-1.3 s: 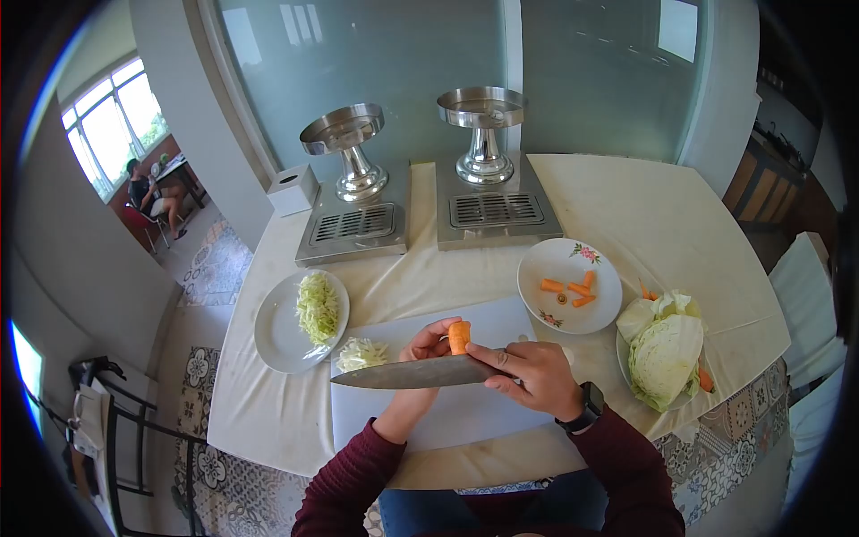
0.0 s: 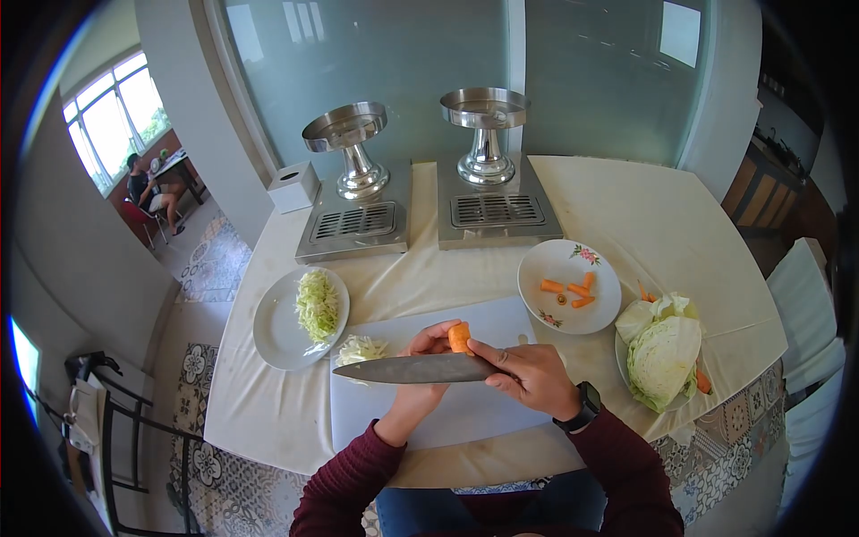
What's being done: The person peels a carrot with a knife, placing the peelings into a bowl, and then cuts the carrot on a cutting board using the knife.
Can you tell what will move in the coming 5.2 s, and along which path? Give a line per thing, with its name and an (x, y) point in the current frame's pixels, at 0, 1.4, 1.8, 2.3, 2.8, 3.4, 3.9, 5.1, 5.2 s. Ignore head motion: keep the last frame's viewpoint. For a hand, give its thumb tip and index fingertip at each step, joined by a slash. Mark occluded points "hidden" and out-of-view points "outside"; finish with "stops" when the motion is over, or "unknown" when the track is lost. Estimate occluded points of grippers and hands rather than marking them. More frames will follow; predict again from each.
large steel chef's knife: (427, 368) (432, 358) (431, 360) (432, 356) (433, 352) (435, 348) (438, 333) (555, 256) (549, 250)
thick carrot piece: (459, 337) (463, 340) (463, 343) (464, 343) (466, 347) (473, 356) (473, 355) (463, 336) (464, 336)
left hand: (465, 359)/(456, 321) (474, 367)/(462, 327) (472, 370)/(461, 327) (476, 374)/(466, 328) (478, 375)/(469, 330) (482, 377)/(471, 333) (480, 371)/(471, 329) (470, 358)/(458, 317) (471, 359)/(460, 317)
right hand: (484, 383)/(472, 339) (491, 377)/(476, 336) (487, 379)/(476, 330) (488, 376)/(476, 328) (489, 373)/(478, 329) (492, 370)/(480, 329) (492, 361)/(484, 326) (572, 301)/(562, 277) (570, 299)/(566, 271)

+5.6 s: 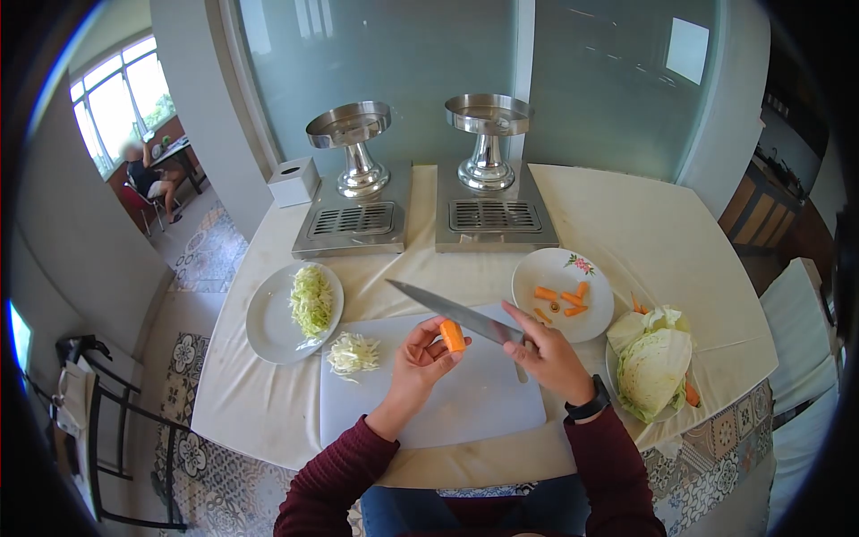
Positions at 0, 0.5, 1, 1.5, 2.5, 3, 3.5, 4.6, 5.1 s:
large steel chef's knife: (466, 317) (424, 361) (423, 364) (422, 362) (427, 353) (429, 349) (430, 353) (435, 347) (439, 346)
thick carrot piece: (452, 336) (453, 335) (453, 337) (453, 338) (456, 339) (459, 342) (459, 342) (464, 366) (466, 369)
left hand: (459, 357)/(449, 317) (458, 353)/(451, 317) (454, 354)/(449, 318) (460, 357)/(450, 320) (463, 366)/(456, 324) (464, 372)/(461, 328) (470, 373)/(462, 326) (472, 381)/(468, 336) (474, 384)/(472, 337)
right hand: (505, 348)/(507, 303) (480, 385)/(469, 336) (479, 385)/(467, 345) (478, 382)/(465, 341) (478, 383)/(470, 336) (479, 381)/(470, 334) (482, 383)/(471, 334) (487, 380)/(473, 333) (491, 378)/(480, 329)

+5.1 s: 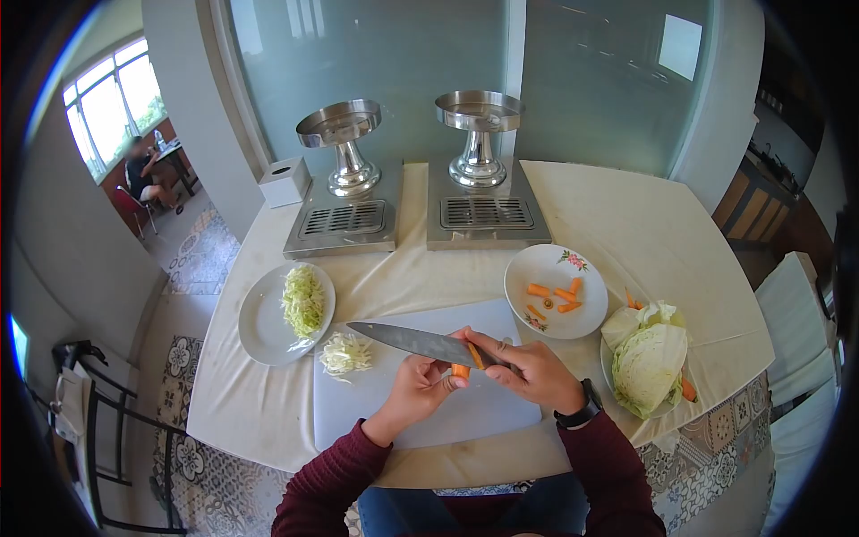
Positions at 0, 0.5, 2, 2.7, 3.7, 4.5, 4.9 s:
large steel chef's knife: (431, 345) (429, 354) (520, 279) (426, 371) stops
thick carrot piece: (459, 368) (459, 351) (442, 336) (449, 341) stops
left hand: (467, 383)/(465, 335) (466, 378)/(464, 331) (452, 356)/(445, 316) (427, 347)/(450, 319) (465, 377)/(460, 329) (456, 361)/(455, 323) (460, 365)/(458, 327)
right hand: (484, 376)/(472, 327) (483, 379)/(469, 330) (541, 312)/(550, 278) (477, 390)/(467, 339) (483, 385)/(465, 350) (484, 388)/(468, 337) (484, 382)/(465, 342)

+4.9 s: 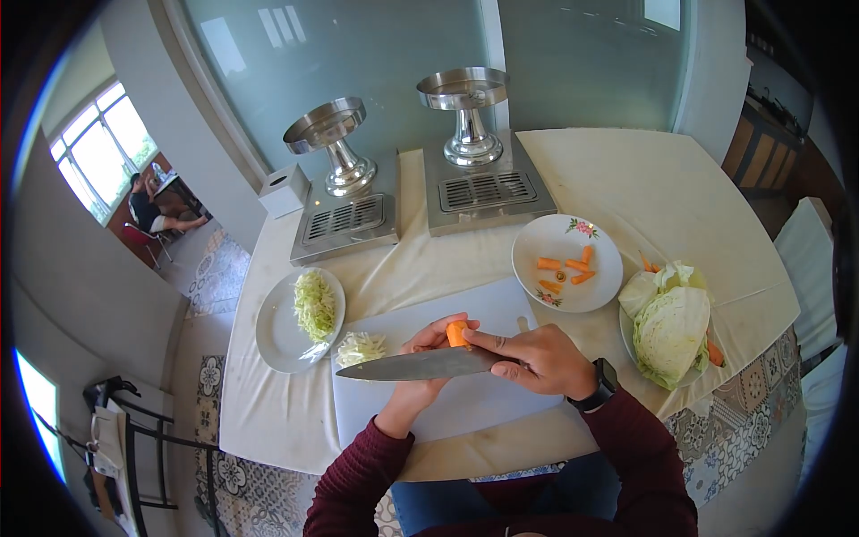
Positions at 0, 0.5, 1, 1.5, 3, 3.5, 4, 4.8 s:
large steel chef's knife: (429, 364) (435, 351) (429, 356) (426, 346) (508, 241) (538, 245) (506, 239) (494, 256)
thick carrot piece: (458, 334) (461, 331) (460, 335) (459, 333) (453, 324) (445, 320) (447, 319) (470, 335)
left hand: (468, 354)/(463, 314) (472, 357)/(464, 309) (471, 362)/(467, 316) (472, 365)/(467, 317) (462, 342)/(456, 303) (434, 321)/(442, 298) (437, 324)/(437, 301) (458, 337)/(465, 316)
right hand: (493, 370)/(469, 329) (501, 363)/(477, 324) (493, 367)/(472, 329) (490, 363)/(472, 322) (544, 281)/(539, 251) (566, 283)/(553, 264) (539, 315)/(540, 257) (503, 336)/(517, 265)

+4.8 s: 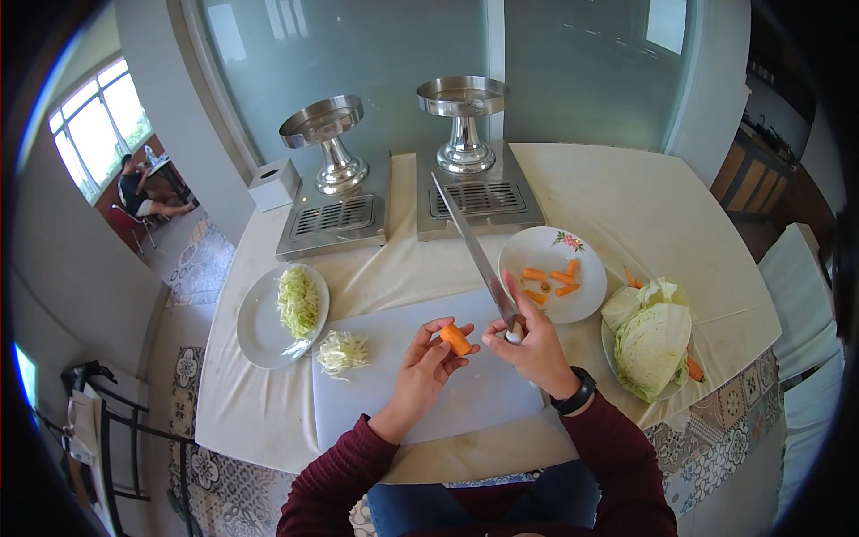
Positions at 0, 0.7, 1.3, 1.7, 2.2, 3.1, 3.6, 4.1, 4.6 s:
large steel chef's knife: (483, 263) (549, 226) (541, 241) (514, 253) (429, 341) (414, 367) (418, 341) (413, 365) (411, 356)
thick carrot piece: (455, 340) (452, 348) (444, 335) (442, 332) (438, 325) (444, 335) (450, 345) (444, 334) (442, 333)
left hand: (443, 340)/(451, 320) (439, 344)/(458, 317) (445, 344)/(450, 309) (455, 350)/(440, 308) (449, 344)/(436, 308) (445, 348)/(443, 312) (460, 369)/(451, 322) (449, 349)/(443, 311) (448, 352)/(443, 315)
right hand: (488, 341)/(505, 273) (552, 284)/(574, 236) (552, 286)/(559, 263) (545, 303)/(548, 267) (486, 361)/(476, 317) (474, 379)/(457, 332) (480, 362)/(462, 324) (478, 377)/(461, 330) (474, 372)/(457, 334)

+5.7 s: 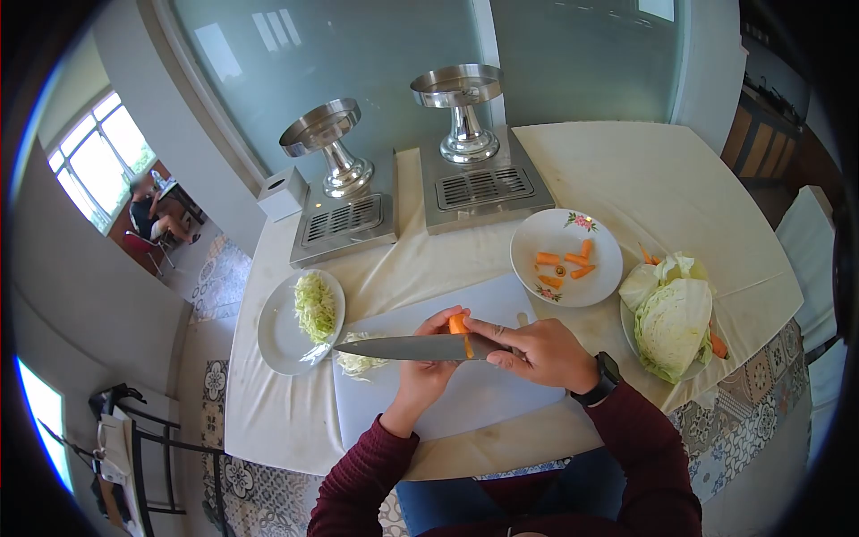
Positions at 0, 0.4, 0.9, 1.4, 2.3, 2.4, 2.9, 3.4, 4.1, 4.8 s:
large steel chef's knife: (425, 348) (436, 321) (424, 339) (419, 357) (415, 349) (415, 347) (415, 349) (426, 333) (549, 228) (543, 224)
thick carrot piece: (459, 328) (467, 344) (447, 318) (449, 326) (449, 325) (449, 325) (455, 328) (462, 351) (448, 318) (442, 315)
left hand: (469, 351)/(456, 307) (474, 357)/(463, 312) (456, 337)/(443, 302) (422, 336)/(453, 305) (457, 345)/(451, 309) (458, 346)/(452, 308) (465, 352)/(458, 312) (472, 360)/(464, 317) (454, 330)/(448, 299) (444, 325)/(441, 295)
right hand: (490, 363)/(471, 319) (494, 343)/(476, 305) (491, 358)/(472, 318) (485, 370)/(461, 332) (480, 370)/(461, 328) (480, 369)/(462, 328) (481, 371)/(466, 320) (486, 362)/(473, 313) (576, 270)/(559, 249) (573, 274)/(558, 243)

